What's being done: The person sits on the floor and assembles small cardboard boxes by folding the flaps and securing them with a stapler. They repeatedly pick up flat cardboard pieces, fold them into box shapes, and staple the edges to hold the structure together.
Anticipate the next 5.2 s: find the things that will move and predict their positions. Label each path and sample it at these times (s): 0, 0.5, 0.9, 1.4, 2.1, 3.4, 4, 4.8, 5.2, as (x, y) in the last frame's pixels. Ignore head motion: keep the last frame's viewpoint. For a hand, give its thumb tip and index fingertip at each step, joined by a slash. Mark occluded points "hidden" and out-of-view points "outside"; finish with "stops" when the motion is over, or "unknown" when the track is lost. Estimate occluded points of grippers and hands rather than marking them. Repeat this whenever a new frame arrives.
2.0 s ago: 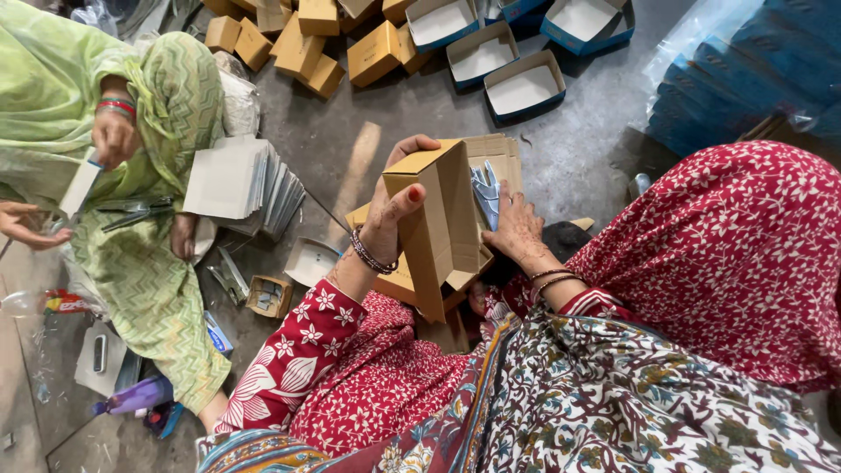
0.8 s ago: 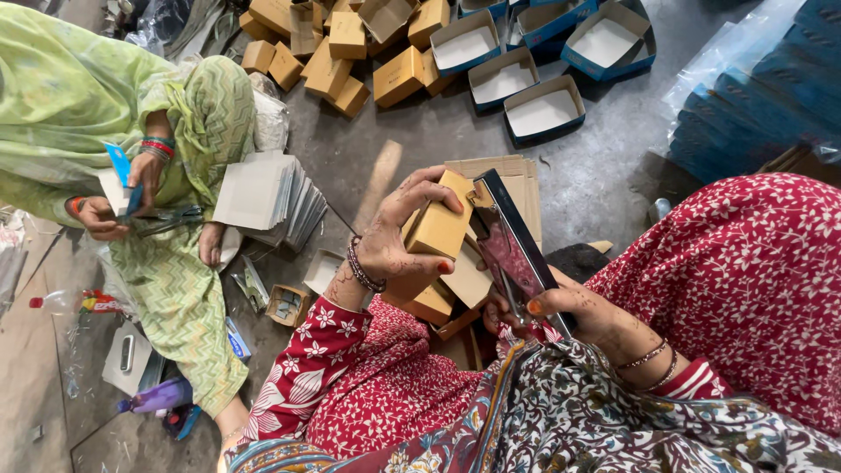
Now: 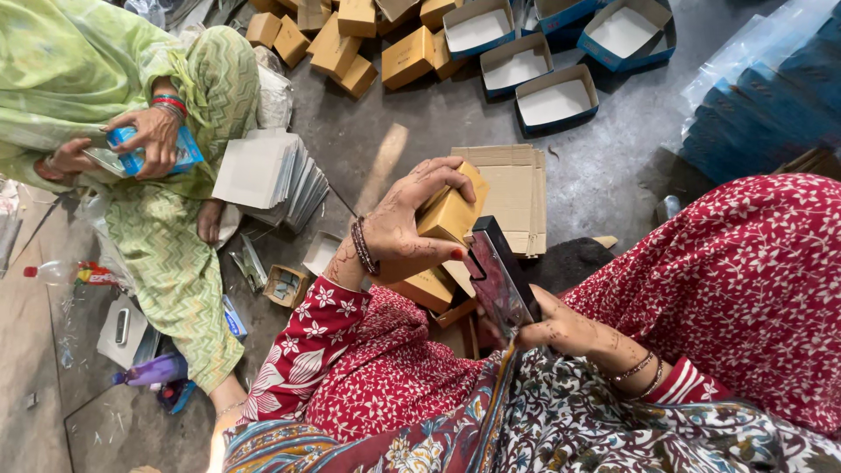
large metal stapler with black top: (501, 279) (501, 246) (510, 215) (535, 215) (535, 215) (535, 215) (499, 199) (530, 231) (510, 240)
yellow-brown cardboard box: (444, 221) (440, 180) (462, 155) (482, 177) (483, 221) (475, 231) (436, 217) (426, 206) (434, 215)
left hand: (463, 262)/(465, 199) (466, 231)/(448, 151) (455, 220)/(408, 97) (453, 194)/(413, 100) (449, 197)/(483, 171) (460, 186)/(489, 181) (421, 227)/(448, 173) (435, 244)/(443, 184) (451, 262)/(453, 199)
right hand: (515, 341)/(484, 310) (501, 284)/(487, 261) (506, 231)/(529, 188) (540, 181)/(532, 171) (556, 189)/(520, 183) (510, 199)/(525, 177) (510, 210)/(511, 202) (542, 294)/(489, 257) (518, 295)/(492, 277)

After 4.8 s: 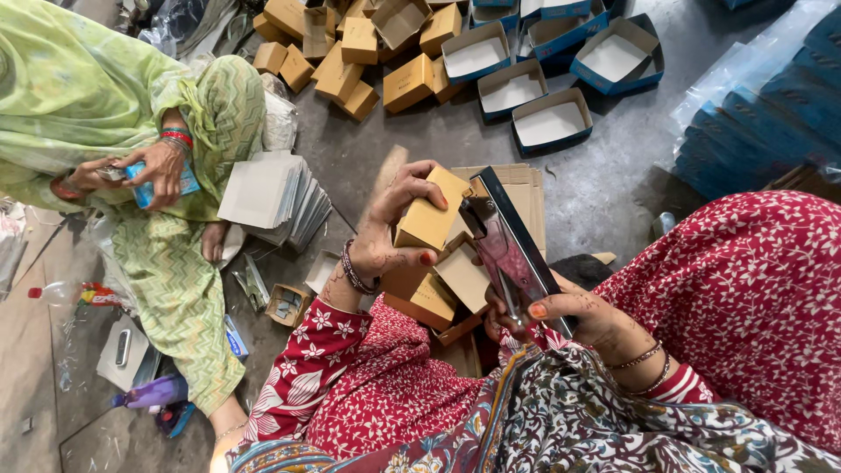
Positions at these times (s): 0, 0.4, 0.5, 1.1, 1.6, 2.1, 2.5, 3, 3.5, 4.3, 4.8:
large metal stapler with black top: (514, 250) (501, 258) (495, 261) (483, 286) (493, 257) (526, 208) (513, 211) (512, 214) (519, 209) (516, 253) (516, 253)
yellow-brown cardboard box: (424, 226) (432, 235) (434, 232) (428, 234) (410, 220) (448, 291) stops
yellow-brown cardboard box: (515, 200) (515, 200) (515, 200) (515, 200) (515, 200) (515, 200) (515, 200) (438, 162) (420, 102) (420, 189) (519, 270)
left hand: (433, 263)/(441, 205) (450, 280)/(451, 219) (451, 279)/(451, 217) (447, 273)/(450, 212) (440, 226)/(426, 192) (446, 224)/(442, 218) (458, 232)/(450, 219) (461, 235)/(451, 222) (434, 207)/(415, 191) (406, 197)/(404, 177) (460, 194)/(463, 165)
right hand: (539, 311)/(487, 275) (516, 313)/(490, 295) (504, 318)/(486, 306) (510, 354)/(479, 320) (505, 304)/(485, 276) (509, 244)/(526, 225) (501, 246)/(519, 232) (498, 250)/(516, 235) (503, 245)/(500, 227) (520, 205)/(517, 181) (571, 208)/(585, 183)

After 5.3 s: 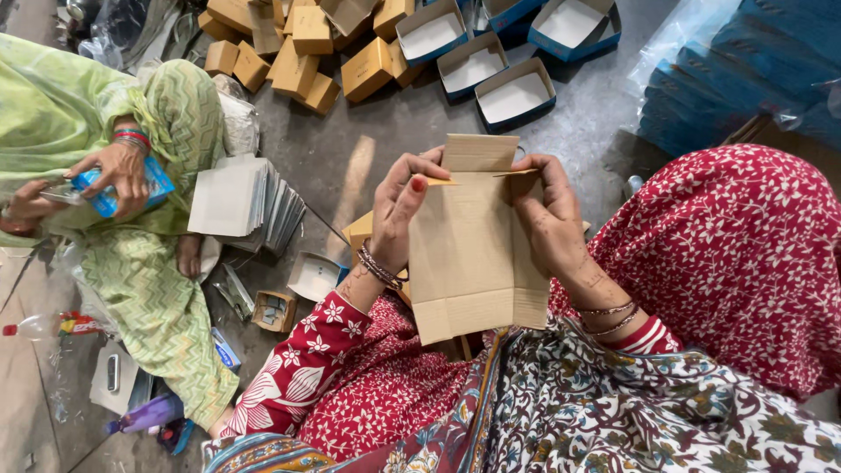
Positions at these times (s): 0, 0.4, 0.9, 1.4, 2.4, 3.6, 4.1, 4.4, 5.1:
large metal stapler with black top: (487, 233) (487, 233) (487, 233) (472, 204) (493, 233) (479, 253) (465, 266) (472, 228) (487, 236)
yellow-brown cardboard box: (476, 247) (486, 253) (491, 262) (410, 227) (372, 212) (395, 214) (385, 219) (366, 187) (443, 164)
left hand: (421, 179)/(441, 180) (471, 183)/(463, 164) (476, 209)/(502, 187) (394, 198)/(413, 153) (419, 249)/(409, 175) (441, 254)/(429, 184) (437, 263)/(433, 200) (429, 223)/(397, 135) (414, 213)/(357, 103)
right hand: (517, 200)/(516, 168) (482, 209)/(495, 174) (504, 198)/(511, 191) (476, 224)/(484, 186) (536, 288)/(464, 255) (511, 316)/(465, 279) (472, 320)/(475, 319) (471, 262)/(462, 240) (499, 175)/(485, 165)

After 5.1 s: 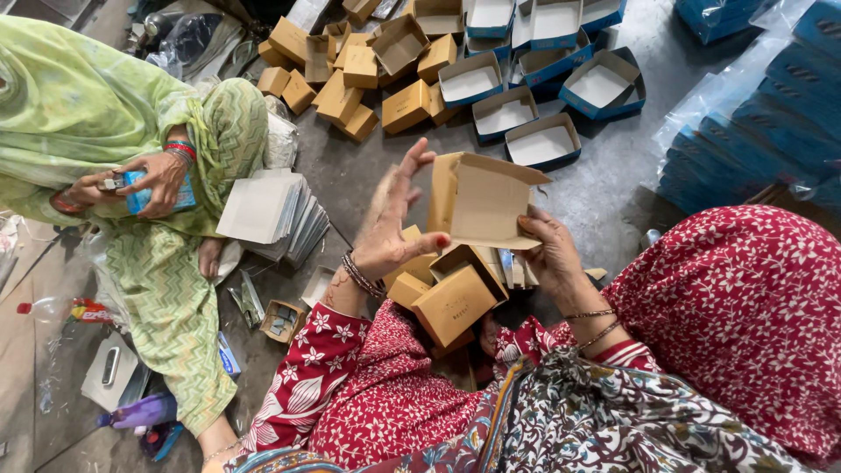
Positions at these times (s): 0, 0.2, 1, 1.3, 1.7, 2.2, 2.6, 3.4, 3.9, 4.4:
large metal stapler with black top: (513, 268) (513, 268) (513, 268) (513, 268) (513, 268) (513, 268) (495, 241) (525, 258) (526, 255) (507, 272)
yellow-brown cardboard box: (484, 201) (481, 223) (484, 248) (479, 265) (490, 281) (480, 271) (444, 252) (432, 235) (442, 238) (445, 243)
left hand: (451, 242)/(414, 137) (461, 232)/(445, 152) (453, 228)/(481, 191) (460, 235)/(481, 195) (499, 239)/(499, 208) (473, 222)/(498, 231) (433, 208)/(456, 192) (428, 251)/(441, 196) (455, 278)/(455, 216) (459, 288)/(459, 225)
right hand: (526, 218)/(514, 207) (527, 223)/(521, 209) (546, 228)/(528, 207) (511, 243)/(519, 233) (520, 236)/(526, 229) (523, 227)/(520, 211) (493, 274)/(517, 228) (555, 312)/(493, 292) (541, 316)/(490, 286) (502, 329)/(487, 313)

